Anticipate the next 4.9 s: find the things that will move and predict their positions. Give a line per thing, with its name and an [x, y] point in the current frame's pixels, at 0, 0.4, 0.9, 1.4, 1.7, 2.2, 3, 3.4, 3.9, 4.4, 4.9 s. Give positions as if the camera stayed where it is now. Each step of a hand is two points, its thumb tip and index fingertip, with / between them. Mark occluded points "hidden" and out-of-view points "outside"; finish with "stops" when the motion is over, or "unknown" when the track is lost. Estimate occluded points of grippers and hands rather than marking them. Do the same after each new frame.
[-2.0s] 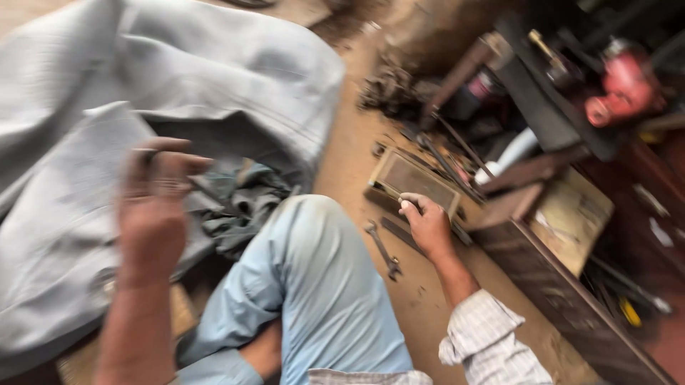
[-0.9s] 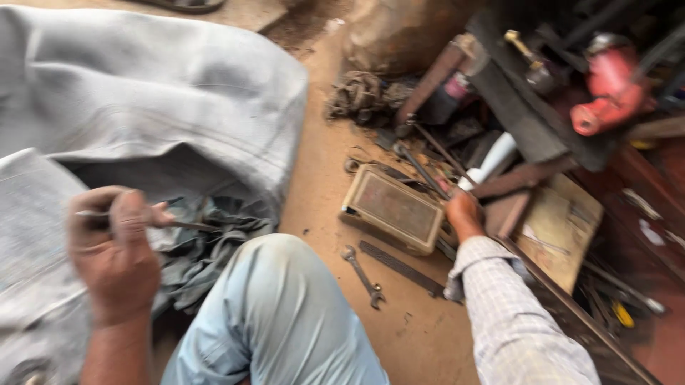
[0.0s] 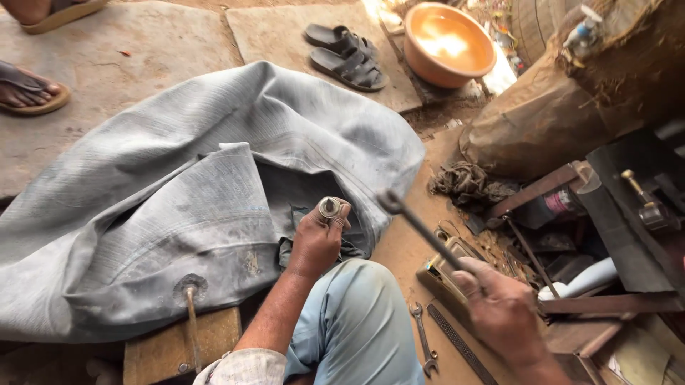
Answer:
dark metal rod with looped end: [433, 242] [514, 248] [509, 279] [509, 279] [509, 279] [509, 279] [509, 279] [496, 275] [514, 270] [453, 229] [366, 216]
metal valve stem with round washer: [330, 209] [316, 212] [314, 205] [316, 211] [319, 198] [319, 199] [325, 203] [309, 208] [350, 205] [357, 202] [349, 206]
left hand: [347, 206]/[349, 211] [339, 212]/[339, 214] [338, 204]/[340, 204] [336, 207]/[340, 207] [337, 193]/[337, 197] [331, 187]/[331, 189] [346, 204]/[347, 204] [334, 204]/[337, 202] [365, 207]/[367, 192] [345, 197]/[361, 201] [342, 202]/[358, 203]
right hand: [460, 273]/[460, 257] [518, 269]/[516, 279] [525, 324]/[524, 325] [498, 312]/[506, 306] [502, 297]/[500, 291] outside/[464, 371] [513, 293]/[514, 289] [502, 308]/[503, 309] [519, 288]/[528, 300] [467, 274]/[449, 271] [378, 262]/[382, 226]

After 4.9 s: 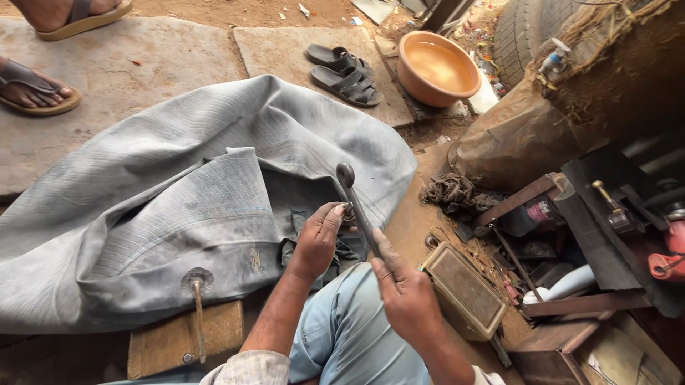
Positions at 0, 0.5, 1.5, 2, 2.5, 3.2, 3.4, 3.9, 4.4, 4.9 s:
dark metal rod with looped end: [363, 221] [382, 206] [372, 208] [355, 223] [371, 234] [379, 219] [361, 207] [340, 197] [336, 199] [333, 198]
metal valve stem with round washer: [346, 212] [348, 210] [339, 207] [333, 207] [335, 208] [326, 209] [333, 212] [337, 220] stops
left hand: [340, 208]/[354, 209] [342, 207]/[353, 207] [328, 202]/[344, 204] [327, 203]/[341, 204] [323, 203]/[338, 203] [337, 219]/[331, 193] [343, 221]/[338, 201] [344, 228]/[345, 212] [343, 229]/[344, 213] [346, 230]/[350, 212]
right hand: [375, 265]/[378, 231] [386, 258]/[396, 222] [378, 260]/[387, 225] [369, 266]/[373, 234] [366, 273]/[373, 235] [357, 247]/[359, 247] [340, 237]/[343, 223] [330, 233]/[329, 224] stops

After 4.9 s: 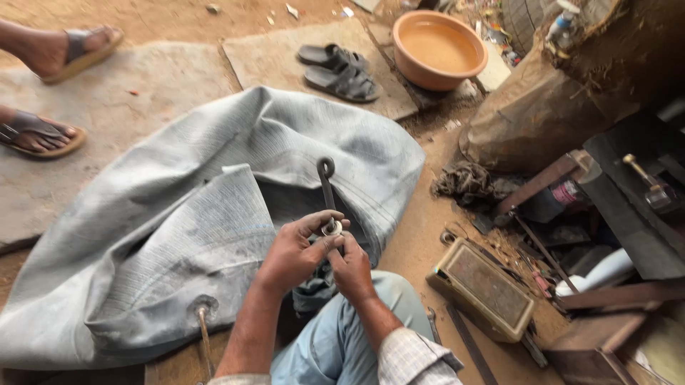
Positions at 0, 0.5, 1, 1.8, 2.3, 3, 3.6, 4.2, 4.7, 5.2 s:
dark metal rod with looped end: [330, 204] [331, 200] [328, 200] [330, 203] [328, 203] [354, 222] [345, 238] [357, 233] [356, 229] [351, 237]
left hand: [340, 239]/[343, 219] [343, 235]/[342, 212] [341, 232]/[331, 211] [352, 237]/[328, 215] [333, 237]/[329, 216] [327, 228]/[324, 210] [329, 228]/[327, 212] [328, 215]/[331, 223] [323, 213]/[326, 223] [321, 215]/[324, 224]
right hand: [330, 244]/[331, 233] [329, 241]/[330, 237] [327, 242]/[326, 235] [323, 243]/[322, 241] [324, 240]/[322, 240] [367, 273]/[371, 226] [357, 277]/[358, 239] [368, 281]/[370, 236] [367, 278]/[371, 240] [361, 278]/[366, 242]

